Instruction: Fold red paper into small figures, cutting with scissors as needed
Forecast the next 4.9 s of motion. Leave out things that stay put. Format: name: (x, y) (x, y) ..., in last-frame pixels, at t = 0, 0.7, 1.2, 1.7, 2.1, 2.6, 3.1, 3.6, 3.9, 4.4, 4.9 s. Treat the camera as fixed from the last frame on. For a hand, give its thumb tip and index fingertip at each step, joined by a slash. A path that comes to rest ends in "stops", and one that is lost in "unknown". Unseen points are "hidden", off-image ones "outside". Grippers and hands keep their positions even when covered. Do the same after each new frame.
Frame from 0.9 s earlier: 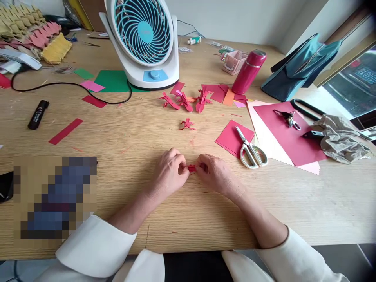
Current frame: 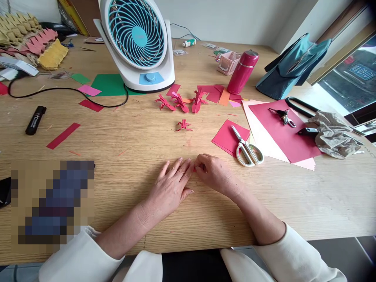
small folded red paper figure: (194, 168) (198, 169) (197, 169) (196, 169) (199, 170) (199, 168) (200, 170) (197, 167) (190, 160) (189, 158) (192, 164)
left hand: (192, 188)/(195, 166) (193, 190)/(196, 168) (195, 192)/(196, 168) (195, 193)/(197, 167) (196, 192)/(197, 168) (195, 193)/(196, 167) (192, 179)/(198, 168) (195, 168)/(194, 167) (194, 163)/(195, 159) (194, 163)/(192, 150) (195, 164)/(193, 162)
right hand: (200, 167)/(201, 171) (204, 166)/(205, 170) (203, 170)/(202, 172) (201, 168)/(203, 174) (207, 168)/(203, 171) (206, 181)/(198, 173) (211, 183)/(203, 178) (215, 164)/(207, 157) (199, 160)/(196, 161) (196, 166)/(197, 169) (195, 166)/(196, 174)

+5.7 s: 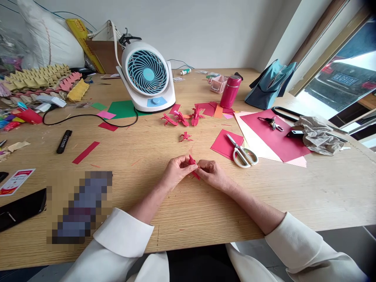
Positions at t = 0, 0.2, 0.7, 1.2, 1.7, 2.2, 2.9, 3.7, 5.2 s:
small folded red paper figure: (194, 166) (194, 166) (193, 166) (194, 167) (194, 168) (193, 167) (194, 165) (193, 165) (187, 161)
left hand: (200, 166)/(195, 167) (199, 165)/(194, 168) (198, 165)/(193, 167) (199, 165)/(192, 169) (196, 163)/(191, 167) (193, 158)/(191, 163) (197, 163)/(192, 166) (197, 163)/(193, 167) (190, 157)/(187, 161)
right hand: (193, 167)/(200, 178) (193, 167)/(201, 177) (193, 168)/(200, 177) (191, 170)/(198, 179) (190, 172)/(195, 179) (191, 172)/(201, 179) (195, 165)/(199, 169) (194, 167)/(197, 171) (197, 172)/(192, 171)

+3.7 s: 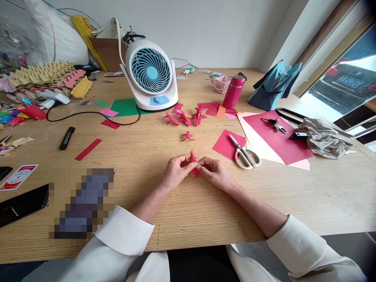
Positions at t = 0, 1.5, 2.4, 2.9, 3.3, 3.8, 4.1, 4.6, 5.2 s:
left hand: (199, 163)/(195, 167) (192, 157)/(189, 160) (195, 159)/(192, 163) (195, 157)/(191, 161) (196, 158)/(193, 162) (196, 159)/(193, 162) (197, 159)/(194, 162) (193, 156)/(191, 159) (195, 158)/(192, 161)
right hand: (196, 167)/(198, 171) (199, 172)/(193, 171) (195, 173)/(196, 173) (194, 174)/(194, 175) (195, 172)/(196, 173) (194, 171)/(199, 169) (194, 171)/(198, 161) (193, 172)/(195, 172) (194, 167)/(197, 176)

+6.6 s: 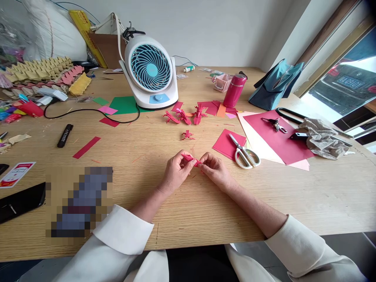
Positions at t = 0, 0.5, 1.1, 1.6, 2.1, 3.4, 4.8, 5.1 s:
small folded red paper figure: (192, 161) (192, 160) (193, 164) (198, 164) (198, 164) (198, 165) (199, 173) (199, 172)
left hand: (196, 160)/(192, 162) (197, 161)/(192, 163) (198, 164)/(194, 168) (201, 168)/(196, 171) (200, 167)/(198, 169) (198, 166)/(195, 167) (194, 175)/(196, 178) (192, 180)/(199, 178)
right hand: (196, 163)/(202, 165) (196, 164)/(200, 167) (198, 163)/(200, 162) (199, 161)/(203, 163) (198, 162)/(201, 164) (201, 159)/(208, 164) (204, 172)/(204, 173) (203, 173)/(205, 174)

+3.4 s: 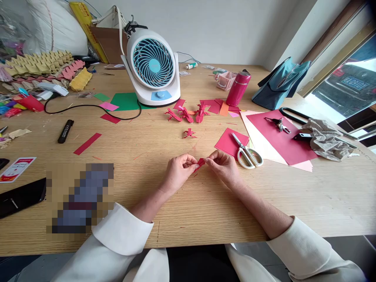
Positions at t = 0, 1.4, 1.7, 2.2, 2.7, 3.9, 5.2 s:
small folded red paper figure: (200, 164) (201, 171) stops
left hand: (200, 165)/(197, 165) (196, 173)/(197, 177) (194, 179)/(200, 177) (193, 178)/(201, 174) (192, 181)/(202, 174) (192, 181)/(202, 175) (193, 182)/(201, 179)
right hand: (204, 158)/(210, 163) (206, 171)/(206, 172) (205, 172)/(207, 173) (205, 172)/(207, 173) (209, 172)/(208, 174) (210, 171)/(211, 175) (208, 173)/(206, 175)

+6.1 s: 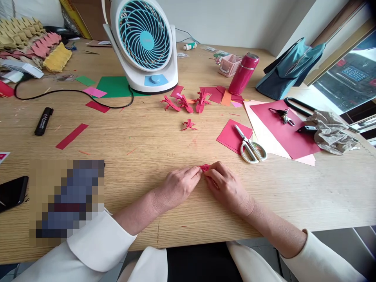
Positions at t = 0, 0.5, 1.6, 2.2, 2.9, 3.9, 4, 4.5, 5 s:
left hand: (196, 178)/(201, 174) (196, 178)/(202, 175) (195, 178)/(205, 170) (192, 180)/(206, 171) (200, 176)/(207, 170) (219, 172)/(208, 167) (219, 172)/(208, 167) (218, 173)/(208, 169) (213, 171)/(205, 169)
right hand: (209, 177)/(204, 178) (209, 176)/(203, 178) (209, 180)/(210, 185) (209, 184)/(213, 189) (214, 175)/(222, 185) (213, 167)/(210, 169) stops

